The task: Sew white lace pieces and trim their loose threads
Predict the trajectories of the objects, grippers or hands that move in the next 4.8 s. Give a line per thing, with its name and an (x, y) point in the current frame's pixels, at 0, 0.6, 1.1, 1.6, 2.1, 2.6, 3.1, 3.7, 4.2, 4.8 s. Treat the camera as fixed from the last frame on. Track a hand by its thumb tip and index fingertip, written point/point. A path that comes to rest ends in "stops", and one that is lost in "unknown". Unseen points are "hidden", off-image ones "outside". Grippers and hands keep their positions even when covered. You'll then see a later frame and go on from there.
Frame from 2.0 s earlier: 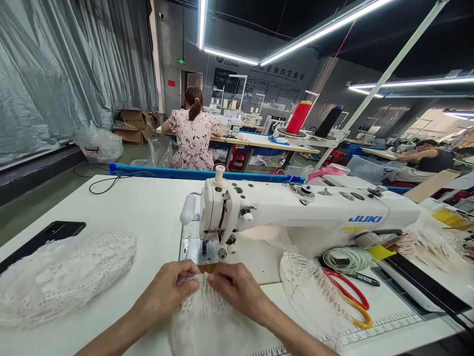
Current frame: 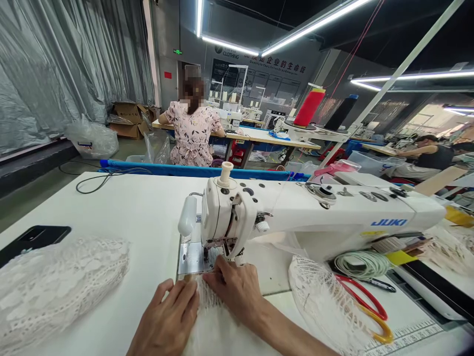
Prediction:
white lace piece: (208, 316) (210, 289) (209, 282) (207, 277) (206, 275) (206, 274) (207, 270) (196, 247) (196, 250) (193, 241)
left hand: (192, 302)/(203, 295) (202, 265)/(210, 268) (211, 293)/(208, 298) (204, 296)/(208, 293) (198, 287)/(204, 295) (201, 303)/(205, 306) (204, 304)/(211, 299) (207, 276)/(212, 262) (202, 277)/(208, 271) (202, 272)/(209, 262)
right hand: (211, 271)/(218, 272) (220, 275)/(216, 269) (214, 343)/(218, 299) (211, 321)/(218, 312) (216, 300)/(214, 307) (219, 306)/(214, 312) (209, 332)/(213, 304) (206, 300)/(213, 263) (215, 318)/(214, 276) (212, 290)/(216, 267)

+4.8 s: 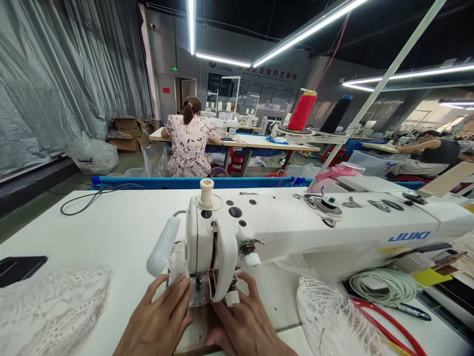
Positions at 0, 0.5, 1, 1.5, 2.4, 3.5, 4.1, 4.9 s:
white lace piece: (180, 267) (161, 289) outside outside outside (171, 315) (165, 289) (153, 284)
left hand: (189, 308)/(199, 292) (160, 328)/(174, 324) outside (162, 325)/(173, 309) (172, 323)/(177, 311) unknown
right hand: (200, 336)/(207, 300) outside/(199, 313) outside outside outside outside/(198, 321) outside/(199, 318) outside/(198, 315)

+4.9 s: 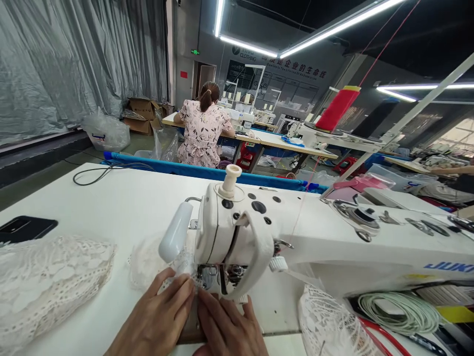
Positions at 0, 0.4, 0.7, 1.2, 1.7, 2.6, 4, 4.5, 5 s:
white lace piece: (157, 265) (155, 254) (156, 286) outside hidden hidden hidden hidden hidden
left hand: (189, 303)/(201, 293) (190, 295)/(201, 279) (167, 335)/(184, 323) outside unknown
right hand: outside/(199, 304) outside/(197, 302) outside/(191, 321) outside unknown

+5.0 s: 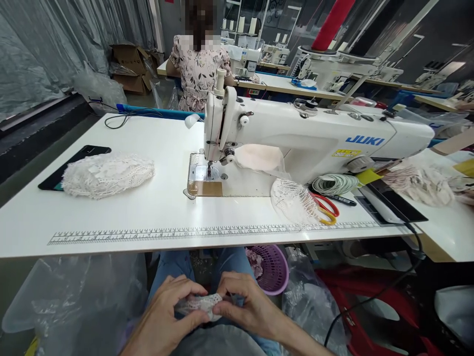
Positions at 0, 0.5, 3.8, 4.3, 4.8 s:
white lace piece: (201, 306) (194, 293) (200, 163) stops
white lace piece: (295, 203) (295, 203) (295, 203) (273, 205) (256, 175)
left hand: (206, 306)/(207, 297) (191, 271)/(188, 284) unknown
right hand: (211, 307)/(220, 309) (196, 286)/(211, 285) (220, 197)/(223, 194) (260, 202)/(256, 204) (223, 177)/(218, 175)

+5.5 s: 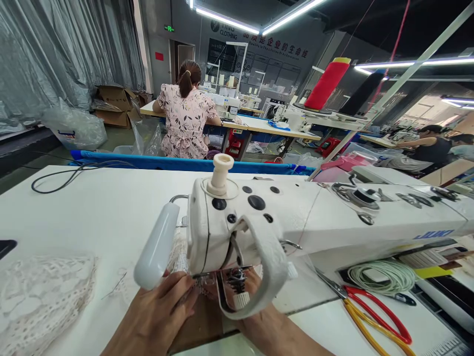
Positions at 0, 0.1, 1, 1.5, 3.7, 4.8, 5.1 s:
left hand: (189, 292)/(201, 293) (190, 294)/(201, 292) (194, 299)/(199, 298) (193, 296)/(191, 300) unknown
right hand: (219, 288)/(213, 294) (216, 290)/(211, 291) (202, 313)/(197, 298) (200, 316)/(198, 300) (225, 288)/(216, 296) (209, 292)/(213, 296) (208, 296)/(211, 297)

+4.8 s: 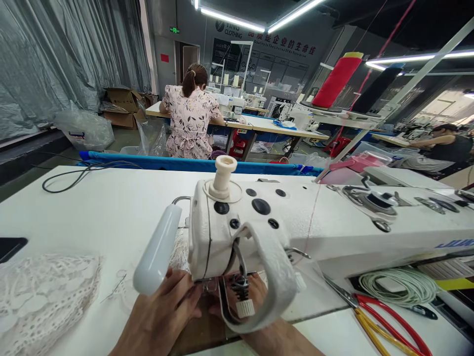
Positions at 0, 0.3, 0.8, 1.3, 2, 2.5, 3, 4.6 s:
left hand: (191, 294)/(201, 302) (191, 298)/(204, 297) (195, 297)/(201, 300) (196, 296)/(203, 294) (194, 301)/(204, 288) (199, 305)/(205, 291) (197, 302)/(206, 290) (200, 304)/(202, 296)
right hand: (211, 296)/(216, 300) (211, 300)/(214, 301) (215, 295)/(219, 299) (214, 297)/(219, 299) (201, 324)/(203, 303) (210, 318)/(209, 302) (219, 293)/(215, 297) (210, 309)/(212, 297)

